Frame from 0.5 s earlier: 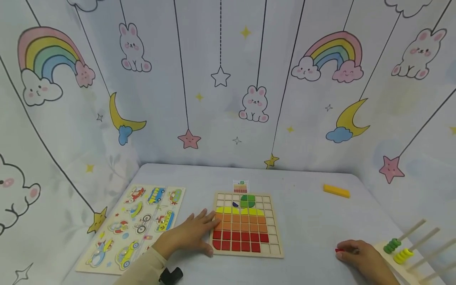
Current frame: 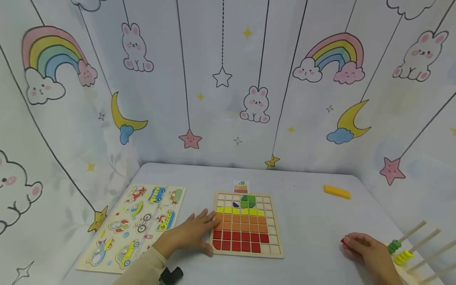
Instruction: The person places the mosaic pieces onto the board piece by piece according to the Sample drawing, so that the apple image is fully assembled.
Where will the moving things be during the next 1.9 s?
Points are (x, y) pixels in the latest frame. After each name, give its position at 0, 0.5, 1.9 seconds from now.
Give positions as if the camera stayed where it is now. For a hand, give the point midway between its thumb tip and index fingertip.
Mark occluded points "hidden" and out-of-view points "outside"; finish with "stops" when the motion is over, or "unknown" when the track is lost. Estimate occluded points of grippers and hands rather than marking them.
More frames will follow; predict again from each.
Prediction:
red quarter-circle mosaic piece: (344, 241) (321, 219) hidden
right hand: (345, 237) (324, 218) unknown

